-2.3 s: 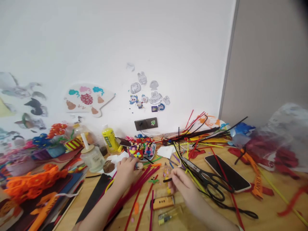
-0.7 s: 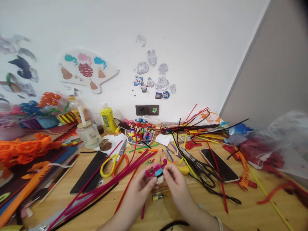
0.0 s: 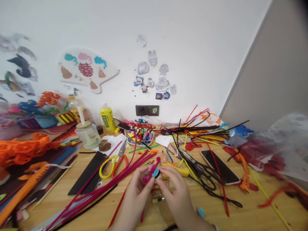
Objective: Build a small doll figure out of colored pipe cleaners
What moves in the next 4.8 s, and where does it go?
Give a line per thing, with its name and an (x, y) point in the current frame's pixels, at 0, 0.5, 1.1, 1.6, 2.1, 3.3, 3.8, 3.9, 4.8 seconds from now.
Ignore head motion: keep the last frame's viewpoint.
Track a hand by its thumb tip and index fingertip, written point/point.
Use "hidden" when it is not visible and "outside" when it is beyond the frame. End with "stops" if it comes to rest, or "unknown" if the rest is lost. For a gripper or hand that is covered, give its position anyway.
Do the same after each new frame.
small pipe cleaner doll with magenta and blue headdress: (154, 174) (155, 174) (154, 175) (154, 175) (155, 174) (161, 183) (160, 191) (158, 183) (151, 186)
short black pipe cleaner piece: (158, 175) (160, 175) (159, 175) (159, 175) (159, 176) (160, 183) hidden hidden hidden
left hand: (155, 176)/(152, 169) (157, 181)/(154, 173) (156, 181)/(152, 174) (156, 183)/(152, 175) (155, 181)/(154, 173) (158, 193)/(160, 175) (155, 199)/(158, 181) (153, 194)/(156, 176) (155, 192)/(150, 185)
right hand: (161, 179)/(158, 171) (161, 178)/(158, 172) (161, 180)/(157, 172) (162, 180)/(158, 173) (161, 180)/(158, 174) (164, 186)/(159, 175) (160, 193)/(152, 183) (160, 186)/(153, 178) (157, 189)/(153, 188)

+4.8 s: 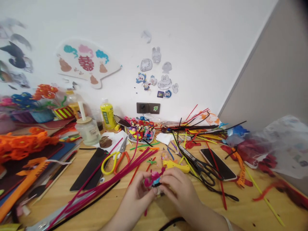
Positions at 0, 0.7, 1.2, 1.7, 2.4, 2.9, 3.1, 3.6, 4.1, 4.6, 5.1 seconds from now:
small pipe cleaner doll with magenta and blue headdress: (155, 181) (146, 177) stops
yellow hot glue gun: (175, 166) (171, 165) (186, 159) (177, 186) (175, 186) (174, 186) (174, 186) (174, 187) (177, 187) stops
left hand: (160, 187)/(154, 180) (150, 185)/(144, 169) (149, 183)/(143, 168) (149, 186)/(143, 170) (148, 186)/(146, 170) (148, 185)/(146, 170) (148, 185)/(146, 169) (148, 185)/(146, 168) (147, 186)/(145, 169) stops
right hand: (161, 184)/(158, 183) (182, 170)/(170, 161) (183, 165)/(180, 156) (172, 199)/(171, 187) (170, 199)/(172, 188) (168, 198)/(172, 187) (169, 197)/(172, 188) (171, 198)/(172, 189) (171, 201)/(173, 191) (173, 198)/(174, 190) (176, 198)/(176, 192)

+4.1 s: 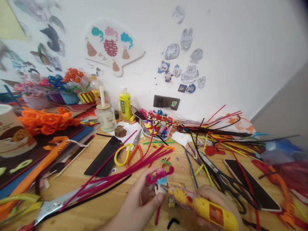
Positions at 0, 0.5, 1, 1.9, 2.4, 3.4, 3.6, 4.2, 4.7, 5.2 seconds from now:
small pipe cleaner doll with magenta and blue headdress: (161, 180) (161, 181) (161, 182) (160, 181) (160, 182) (156, 175) (158, 176) (166, 190) (171, 199) (174, 203)
short black pipe cleaner piece: (173, 221) (173, 221) (173, 221) (173, 221) (173, 221) (173, 221) (173, 221) (181, 208) (179, 209) (174, 213)
yellow hot glue gun: (205, 207) (207, 208) (210, 211) (215, 209) (214, 208) (192, 176) (197, 179) stops
left hand: (164, 193)/(162, 170) (165, 195)/(162, 172) (164, 195)/(162, 171) (163, 196)/(160, 170) (162, 196)/(159, 170) (161, 183)/(155, 164) (162, 185)/(156, 165) (174, 202)/(167, 181) (176, 213)/(172, 189) (178, 221)/(174, 191)
right hand: (193, 221)/(193, 205) (199, 221)/(196, 206) (203, 223)/(197, 208) (207, 223)/(201, 207) (205, 219)/(202, 207) (192, 185)/(191, 168) (179, 212)/(179, 211) (188, 206)/(188, 213) (187, 211)/(185, 216) (186, 216)/(179, 218)

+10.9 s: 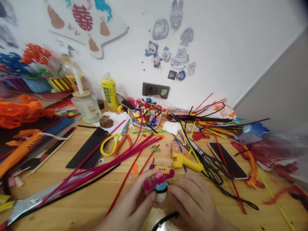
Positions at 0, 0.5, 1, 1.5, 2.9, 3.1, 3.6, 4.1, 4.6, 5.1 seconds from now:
small pipe cleaner doll with magenta and blue headdress: (161, 185) (160, 185) (161, 185) (161, 185) (160, 187) (159, 186) (158, 183) (157, 184) (156, 180) (156, 185)
short black pipe cleaner piece: (162, 191) (161, 191) (162, 191) (162, 190) (162, 193) (161, 192) (160, 188) (159, 189) (161, 182) (162, 185)
left hand: (155, 191)/(160, 174) (156, 192)/(161, 176) (158, 192)/(163, 178) (158, 190)/(162, 177) (158, 192)/(160, 178) (157, 192)/(159, 177) (156, 188)/(160, 173) (157, 188)/(160, 175) (161, 188)/(156, 182) (164, 196)/(151, 189)
right hand: (174, 193)/(168, 190) (174, 195)/(167, 190) (174, 194)/(167, 190) (176, 195)/(168, 189) (170, 195)/(164, 199) (169, 196)/(164, 198) (169, 192)/(164, 192) (165, 196)/(162, 194) (168, 188)/(163, 183) (166, 190)/(163, 182)

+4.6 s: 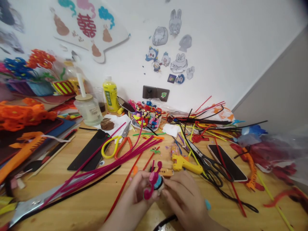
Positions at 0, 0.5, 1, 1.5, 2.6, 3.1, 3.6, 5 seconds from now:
small pipe cleaner doll with magenta and blue headdress: (156, 182) (156, 187) (156, 192) (157, 195) (157, 202) (157, 194) (158, 187) (158, 193)
short black pipe cleaner piece: (161, 184) (162, 187) (163, 191) (164, 194) (165, 200) (164, 193) (164, 188) (165, 192)
left hand: (161, 190)/(156, 183) (164, 198)/(151, 191) (159, 200)/(151, 192) (158, 201)/(151, 194) (159, 204)/(162, 201) (157, 209)/(155, 199) (166, 202)/(157, 193) (157, 208)/(160, 191)
right hand: (168, 190)/(163, 184) (166, 192)/(163, 184) (168, 193)/(163, 188) (169, 196)/(163, 191) (171, 200)/(164, 196) (168, 200)/(162, 189) (170, 189)/(165, 186) (168, 196)/(164, 187)

